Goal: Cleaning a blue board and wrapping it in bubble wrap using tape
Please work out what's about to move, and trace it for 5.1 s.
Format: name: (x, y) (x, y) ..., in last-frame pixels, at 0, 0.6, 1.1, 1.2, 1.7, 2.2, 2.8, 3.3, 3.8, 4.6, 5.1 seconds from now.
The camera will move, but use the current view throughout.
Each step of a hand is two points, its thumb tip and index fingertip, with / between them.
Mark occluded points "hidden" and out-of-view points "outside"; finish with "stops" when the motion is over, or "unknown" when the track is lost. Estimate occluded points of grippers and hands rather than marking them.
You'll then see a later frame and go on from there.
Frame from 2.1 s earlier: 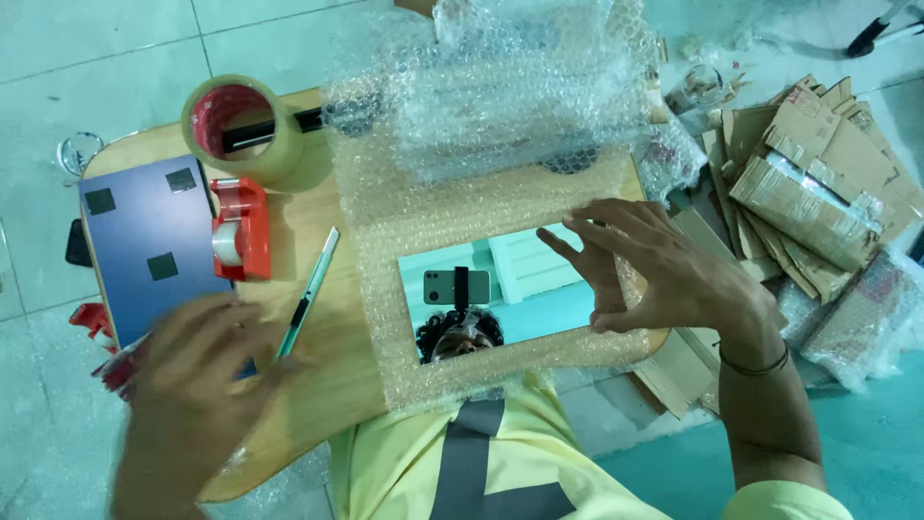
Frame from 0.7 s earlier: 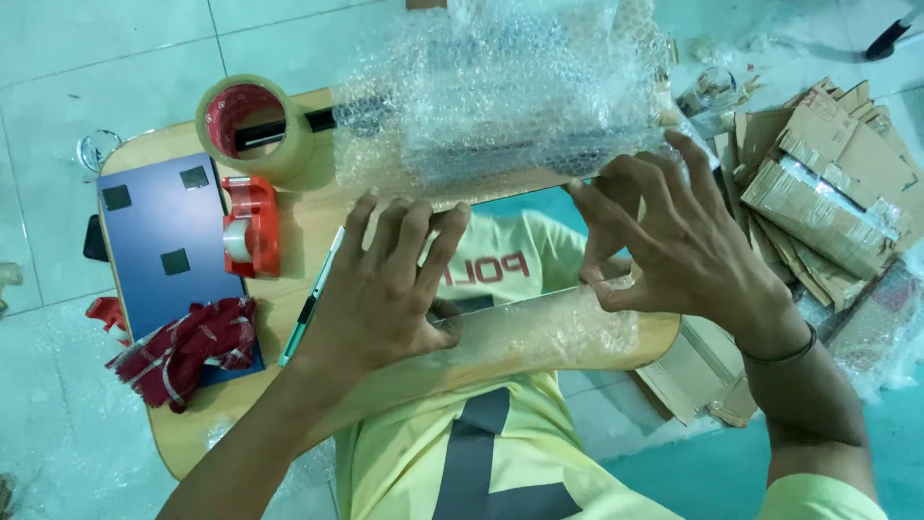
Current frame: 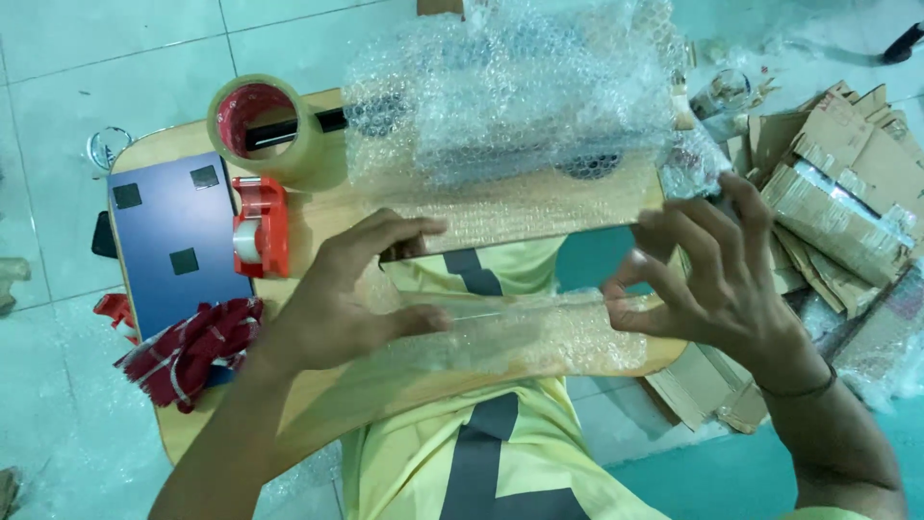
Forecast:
blue-backed mirror board with black pads: (517, 269) (508, 271) (536, 295) (549, 284) (555, 305) (534, 298) (528, 281) stops
left hand: (449, 329)/(448, 231) (347, 355)/(446, 271) (368, 367)/(468, 289) (383, 359)/(472, 295) (430, 410)/(483, 279) (434, 384)/(471, 282) (435, 351)/(466, 280) (435, 359)/(464, 280) (437, 365)/(468, 271) (449, 326)/(451, 262) (445, 318)/(448, 253)
right hand: (601, 264)/(636, 249) (604, 289)/(662, 277) (599, 272)/(686, 309) (607, 274)/(688, 325) (713, 331)/(692, 169) (616, 367)/(583, 222) (603, 334)/(577, 209) (604, 330)/(580, 220) (611, 337)/(585, 218) (614, 314)/(598, 225) (607, 309)/(597, 220)

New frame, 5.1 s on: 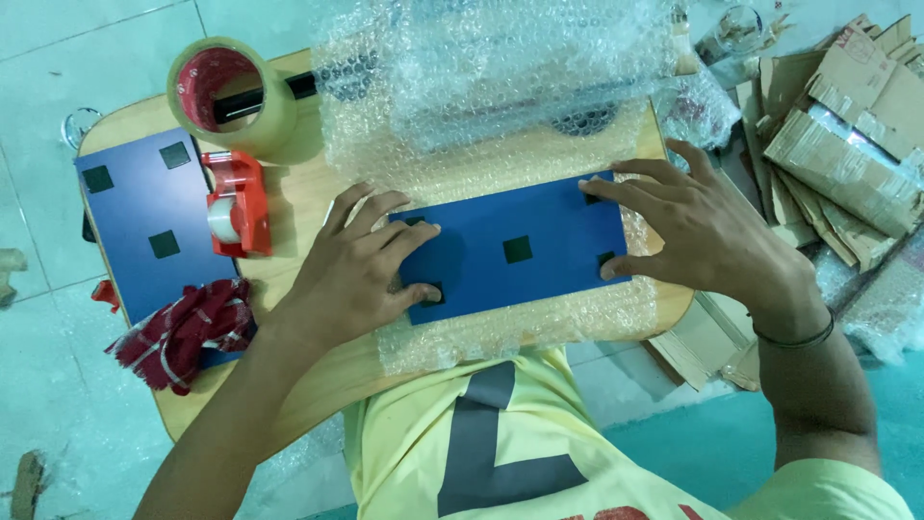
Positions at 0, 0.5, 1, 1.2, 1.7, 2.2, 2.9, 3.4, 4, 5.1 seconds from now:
red checkered cloth: (183, 332) (183, 332) (208, 324) (219, 328) (424, 264) (457, 258) (450, 267) (443, 250) (508, 244) (467, 243)
left hand: (435, 293)/(435, 226) (322, 276)/(294, 224) (220, 345)/(202, 307) (239, 355)/(221, 308) (441, 301)/(457, 271) (469, 289)/(489, 265) (476, 282)/(492, 266) (455, 261)/(461, 258) (533, 287)/(555, 266) (481, 295)/(510, 279)
right hand: (604, 278)/(592, 184) (604, 281)/(591, 190) (611, 279)/(598, 191) (609, 280)/(596, 195) (605, 280)/(594, 192) (604, 280)/(592, 194) (599, 279)/(587, 195) (599, 278)/(586, 193) (597, 276)/(607, 151) (588, 281)/(602, 178)

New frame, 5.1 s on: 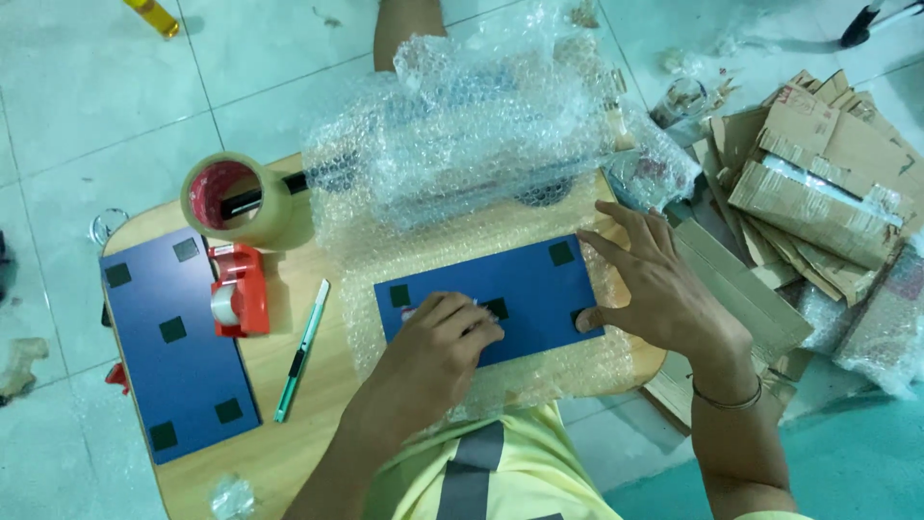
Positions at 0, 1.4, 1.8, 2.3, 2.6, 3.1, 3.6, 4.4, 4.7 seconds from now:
red checkered cloth: (448, 309) (529, 260) (495, 269) (505, 253) (522, 251) (531, 243) (489, 247) (368, 277) (330, 290)
left hand: (472, 352)/(499, 335) (557, 300)/(581, 310) (519, 321)/(545, 321) (551, 301)/(557, 311) (575, 307)/(571, 316) (582, 300)/(583, 301) (546, 299)/(541, 307) (410, 307)/(425, 314) (384, 321)/(396, 327)
right hand: (579, 330)/(582, 232) (585, 324)/(576, 236) (591, 322)/(572, 236) (588, 320)/(574, 235) (597, 316)/(575, 234) (589, 313)/(575, 238) (583, 336)/(583, 239) (579, 323)/(581, 229) (574, 323)/(584, 226)

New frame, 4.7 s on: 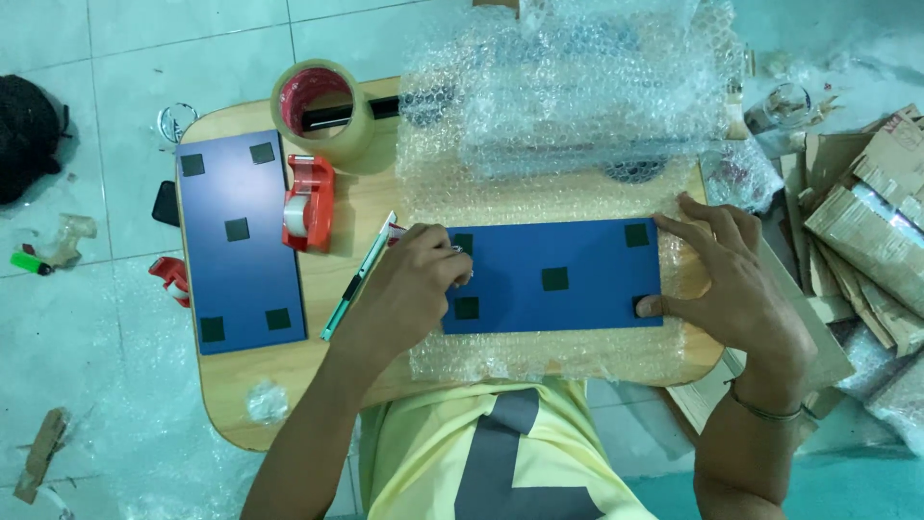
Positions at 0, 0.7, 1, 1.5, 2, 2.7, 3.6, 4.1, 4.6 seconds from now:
red checkered cloth: (401, 235) (449, 218) (450, 238) (427, 235) (410, 249) (500, 193) (556, 222) (592, 317) hidden
left hand: (448, 278)/(460, 286) (498, 253)/(512, 258) (489, 276)/(503, 288) (473, 272)/(488, 279) (442, 294)/(470, 299) (547, 240)/(551, 247) (602, 273)/(606, 279) (698, 467)/(704, 468) unknown

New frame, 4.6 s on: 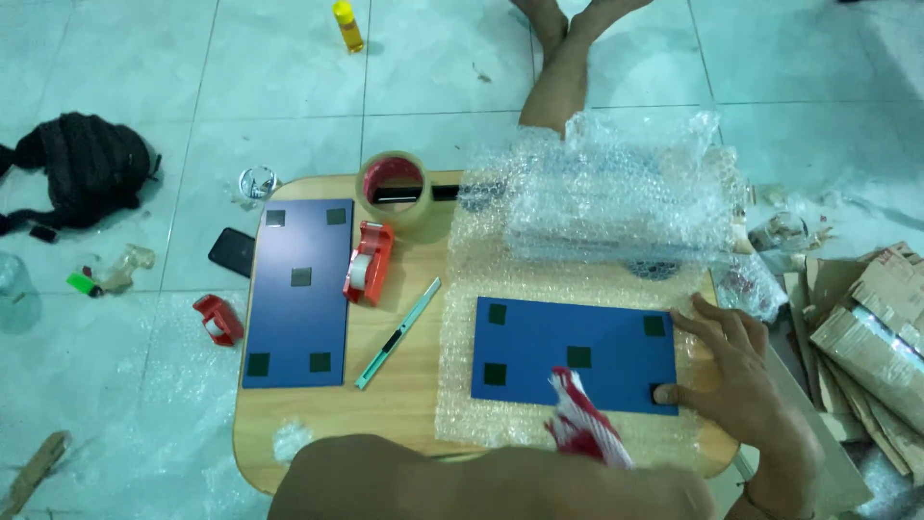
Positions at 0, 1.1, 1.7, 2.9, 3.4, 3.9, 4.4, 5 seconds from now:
red checkered cloth: hidden (534, 359) (530, 356) (493, 342) (496, 331) (556, 307) (555, 305) (560, 357)

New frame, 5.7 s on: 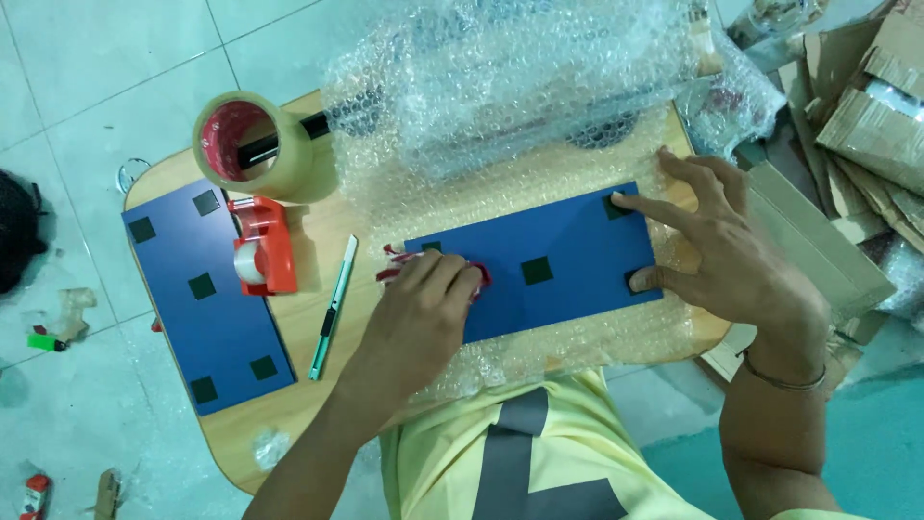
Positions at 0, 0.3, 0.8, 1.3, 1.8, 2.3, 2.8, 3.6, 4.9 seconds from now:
red checkered cloth: (437, 272) (414, 282) (440, 258) (452, 268) (424, 275) (399, 322) (423, 288) (493, 204) (377, 203)
left hand: (466, 293)/(482, 282) (442, 312)/(457, 294) (461, 272)/(465, 250) (464, 314)/(496, 297) (413, 302)/(433, 274) (392, 356)/(422, 337) (454, 322)/(474, 307) (561, 233)/(563, 233) (424, 232)/(431, 240)

